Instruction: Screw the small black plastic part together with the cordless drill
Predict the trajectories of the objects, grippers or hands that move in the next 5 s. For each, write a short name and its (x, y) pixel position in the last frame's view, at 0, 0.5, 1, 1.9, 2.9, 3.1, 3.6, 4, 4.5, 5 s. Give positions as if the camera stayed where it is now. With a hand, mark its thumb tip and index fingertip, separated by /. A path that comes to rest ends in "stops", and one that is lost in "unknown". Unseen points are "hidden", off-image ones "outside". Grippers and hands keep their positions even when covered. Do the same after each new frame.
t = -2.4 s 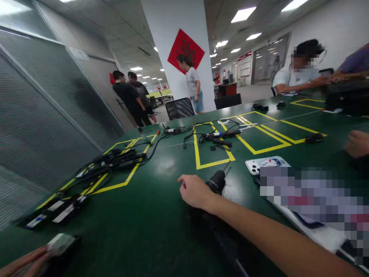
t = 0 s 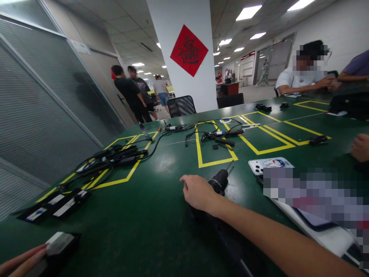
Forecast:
black and red cordless drill: (213, 202) (213, 202) (213, 202) (213, 202) (212, 202) (208, 202) (140, 191) (140, 190) (142, 194) (155, 180)
small clear bag of screws: hidden hidden hidden hidden hidden hidden (201, 214) (206, 177) stops
right hand: (186, 186)/(180, 181) (185, 186)/(180, 182) (185, 179)/(179, 178) (197, 168)/(196, 162) (222, 240)/(216, 201) (215, 249)/(212, 206) (180, 212)/(170, 188) (198, 169)/(199, 159) (199, 170)/(198, 161) (200, 165)/(199, 156)

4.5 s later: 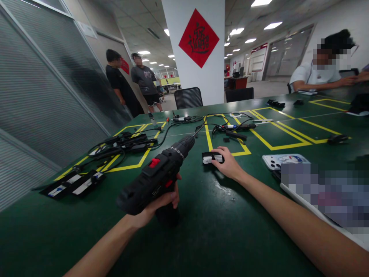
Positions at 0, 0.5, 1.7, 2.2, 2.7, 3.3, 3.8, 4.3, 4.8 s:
black and red cordless drill: (158, 179) (169, 167) (167, 179) (170, 180) (170, 179) (171, 180) (170, 179) (172, 180) (174, 183)
left hand: (177, 193)/(182, 177) (181, 180)/(186, 173) (179, 195)/(183, 185) (181, 197)/(184, 188) (182, 194)/(184, 186) (182, 195)/(184, 186) (183, 194)/(185, 185) (185, 195)/(186, 187) (187, 196)/(186, 192)

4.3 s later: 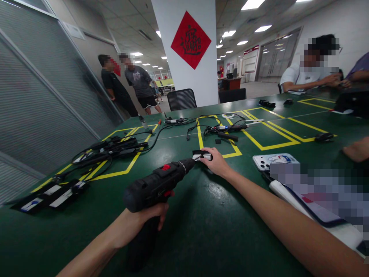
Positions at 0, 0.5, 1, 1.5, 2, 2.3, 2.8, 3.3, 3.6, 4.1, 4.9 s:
left hand: (169, 204)/(172, 194) (170, 206)/(172, 200) (171, 206)/(173, 200) (169, 206)/(170, 203) (168, 205)/(171, 200) (168, 205)/(171, 198) (168, 204)/(171, 199) (168, 204)/(171, 200) (167, 205)/(170, 201) stops

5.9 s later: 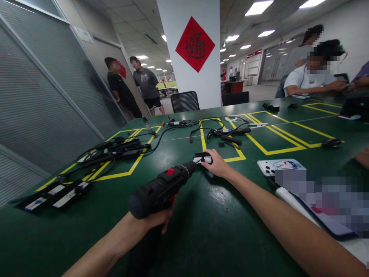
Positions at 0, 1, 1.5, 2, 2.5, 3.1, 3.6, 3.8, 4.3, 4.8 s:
left hand: (172, 210)/(177, 191) (175, 206)/(175, 187) (175, 207)/(174, 200) (174, 207)/(175, 197) (174, 207)/(174, 199) stops

